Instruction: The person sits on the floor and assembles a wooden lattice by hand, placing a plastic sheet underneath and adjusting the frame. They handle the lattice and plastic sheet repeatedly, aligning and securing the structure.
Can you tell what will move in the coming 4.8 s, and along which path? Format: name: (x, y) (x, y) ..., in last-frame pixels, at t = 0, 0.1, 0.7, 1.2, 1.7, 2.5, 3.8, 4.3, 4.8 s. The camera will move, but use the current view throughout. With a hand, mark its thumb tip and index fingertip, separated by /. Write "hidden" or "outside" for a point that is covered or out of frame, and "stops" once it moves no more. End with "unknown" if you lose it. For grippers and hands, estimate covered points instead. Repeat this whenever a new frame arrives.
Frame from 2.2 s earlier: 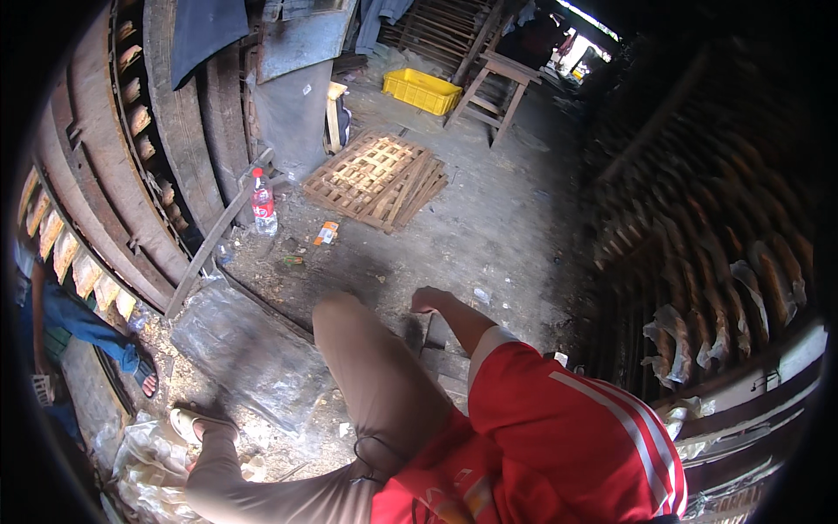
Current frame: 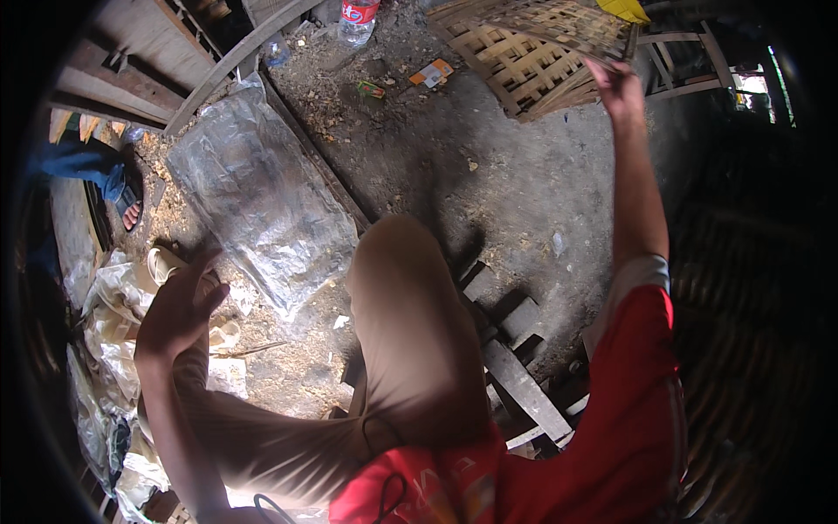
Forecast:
woven bamboo lattice tray: (557, 24) (590, 31) (704, 199) (692, 245) (642, 336) (527, 181) (509, 188) (502, 181) (519, 183)
left hand: (222, 291)/(214, 252) (222, 291)/(214, 252) (204, 306)/(197, 272) (274, 453)/(328, 308) (367, 358)/(333, 212) (369, 324)/(358, 217) (369, 333)/(354, 221) (369, 333)/(354, 220) (360, 329)/(340, 212)
right hand: (608, 64)/(601, 53) (655, 92)/(646, 76) (684, 336)/(699, 311) (579, 376)/(588, 332) (486, 339)/(473, 313) (468, 256)/(462, 229) (506, 163)/(508, 145) (520, 159)/(513, 155) (608, 152)/(616, 137)

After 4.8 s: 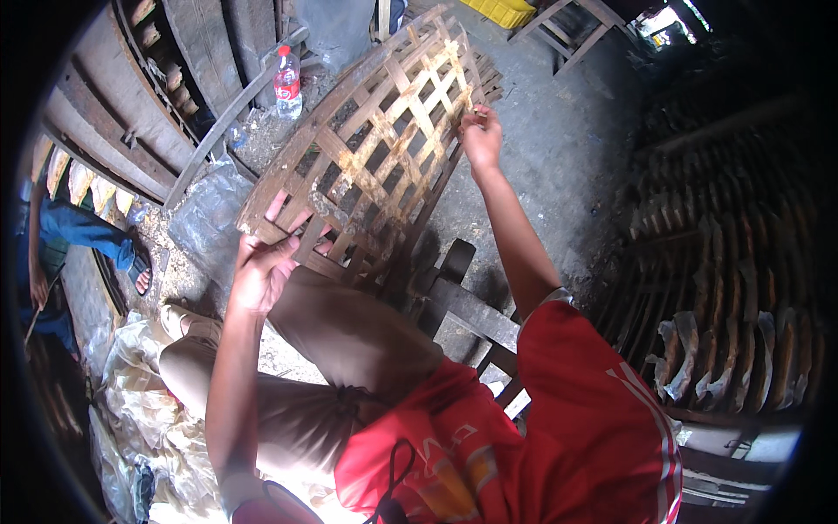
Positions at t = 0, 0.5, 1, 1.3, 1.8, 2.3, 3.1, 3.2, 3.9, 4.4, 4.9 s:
woven bamboo lattice tray: (376, 147) (416, 131) (362, 111) (295, 155) (288, 190) (314, 166) (288, 171) (281, 169) (229, 202) (219, 242) (223, 233)
left hand: (297, 240)/(283, 191) (295, 244)/(290, 187) (209, 206)/(201, 176) (165, 224)/(160, 203) (156, 236)/(148, 218) (211, 194)/(208, 173) (178, 204)/(165, 192) (170, 206)/(160, 193) (134, 285)/(129, 284) (166, 350)/(159, 349) (180, 342)/(174, 339)
right hand: (469, 117)/(474, 105) (523, 50)/(527, 47) (491, 53)/(496, 47) (438, 101)/(439, 99) (417, 154)/(437, 139) (463, 157)/(471, 150) (422, 104)/(434, 98) (409, 97)/(430, 87) (325, 149)/(343, 128) (296, 170)/(316, 160) (273, 190)/(291, 188)

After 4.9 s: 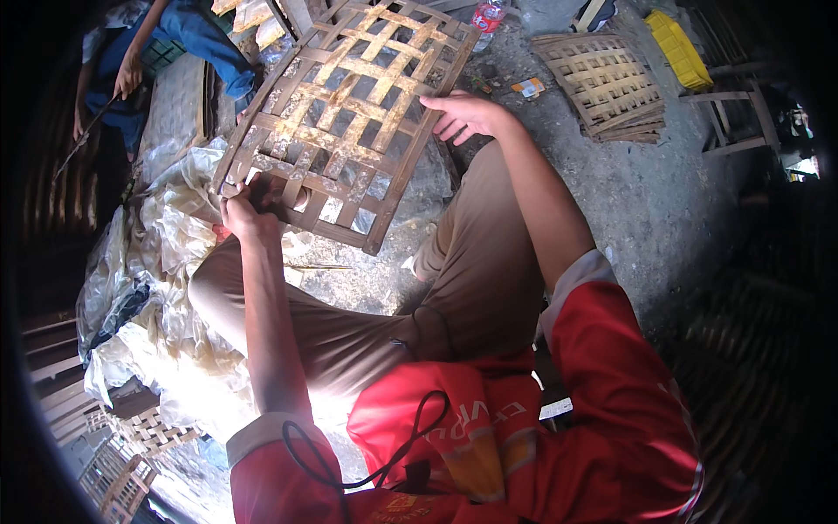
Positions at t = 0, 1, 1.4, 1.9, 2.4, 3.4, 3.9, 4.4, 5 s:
woven bamboo lattice tray: (351, 111) (383, 81) (410, 97) (394, 103) (386, 132) (414, 93) (429, 81) (424, 76) (413, 79)
left hand: (248, 189)/(243, 183) (249, 61)/(243, 55) (318, 39)/(311, 25) (361, 60)/(357, 44) (417, 244)/(447, 203) (436, 310)/(485, 250) (354, 64)/(338, 38) (372, 67)/(355, 55) (371, 79)/(364, 70)
right hand: (423, 100)/(437, 109) (434, 97)/(465, 72) (377, 86)/(392, 63) (400, 87)/(395, 83) (415, 75)/(411, 71) (449, 68)/(448, 68) (447, 72)/(461, 62) (486, 72)/(488, 58) (448, 78)/(461, 75)

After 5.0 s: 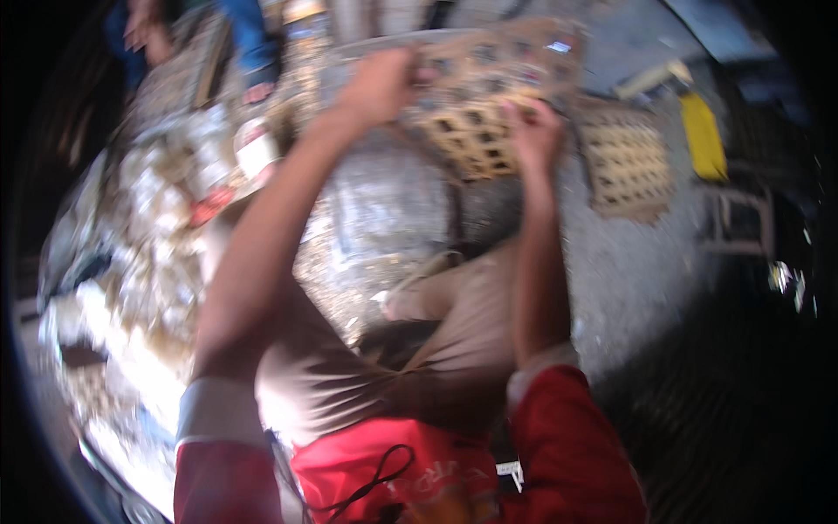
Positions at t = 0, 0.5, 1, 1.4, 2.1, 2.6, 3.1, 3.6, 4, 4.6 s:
woven bamboo lattice tray: (484, 98) (509, 102) (510, 113) (479, 74) (452, 46) (460, 45) (465, 45) (455, 52) stops
left hand: (441, 82)/(435, 67) (480, 80)/(475, 55) (473, 94)/(462, 75) (413, 27)/(405, 27) (237, 30)/(247, 28) (245, 16)/(254, 15) (246, 5)/(259, 8) (246, 8)/(248, 21) (243, 12)/(243, 25) (237, 15)/(235, 30)
right hand: (520, 110)/(531, 110) (537, 102)/(561, 100) (538, 117)/(559, 113) (572, 117)/(600, 127) (578, 101)/(590, 117) (593, 98)/(602, 127) (616, 116)/(603, 128) (574, 107)/(597, 115) (577, 104)/(596, 109) (544, 123)/(612, 105)

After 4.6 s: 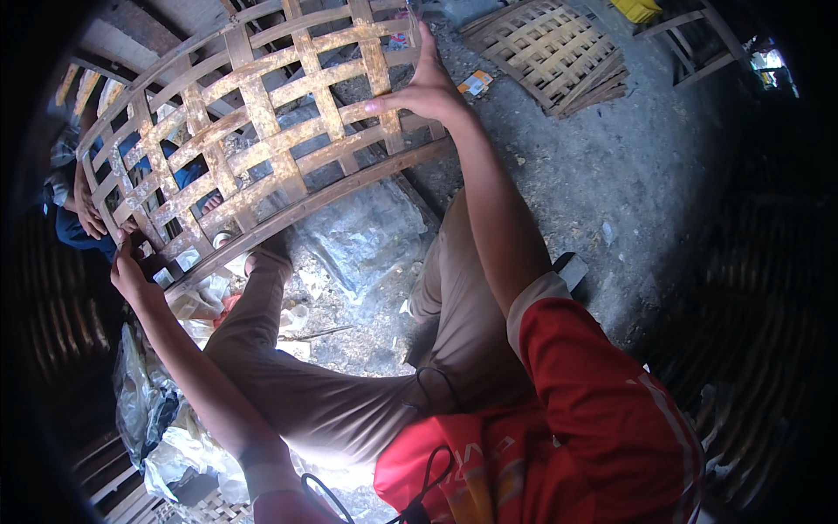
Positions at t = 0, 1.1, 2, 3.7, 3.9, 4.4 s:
right hand: (370, 103)/(422, 28) (382, 101)/(413, 26) (386, 78)/(416, 26) (423, 48)/(447, 47) (418, 45)/(443, 49) (423, 36)/(454, 49)

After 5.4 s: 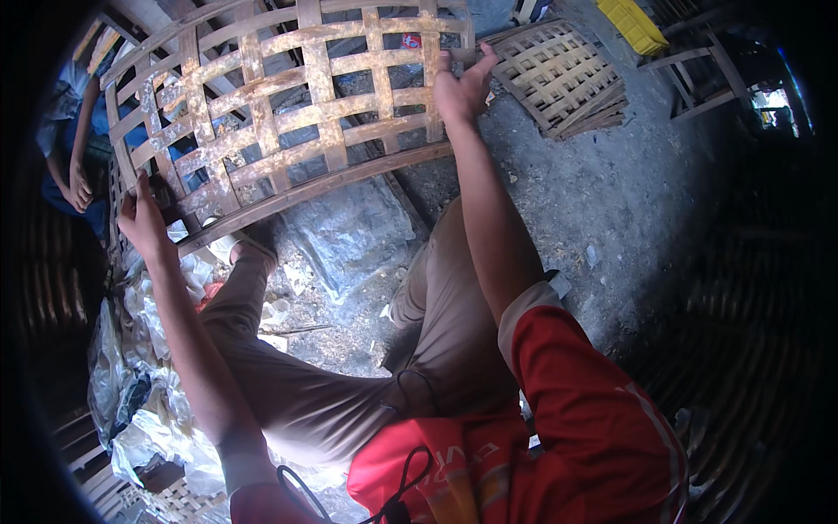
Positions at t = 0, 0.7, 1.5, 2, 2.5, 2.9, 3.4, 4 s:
right hand: (420, 56)/(490, 47) (379, 96)/(452, 39) (382, 97)/(452, 41) (375, 107)/(441, 43) (375, 94)/(447, 47) (374, 98)/(438, 50) (375, 91)/(441, 52) (379, 92)/(438, 47)

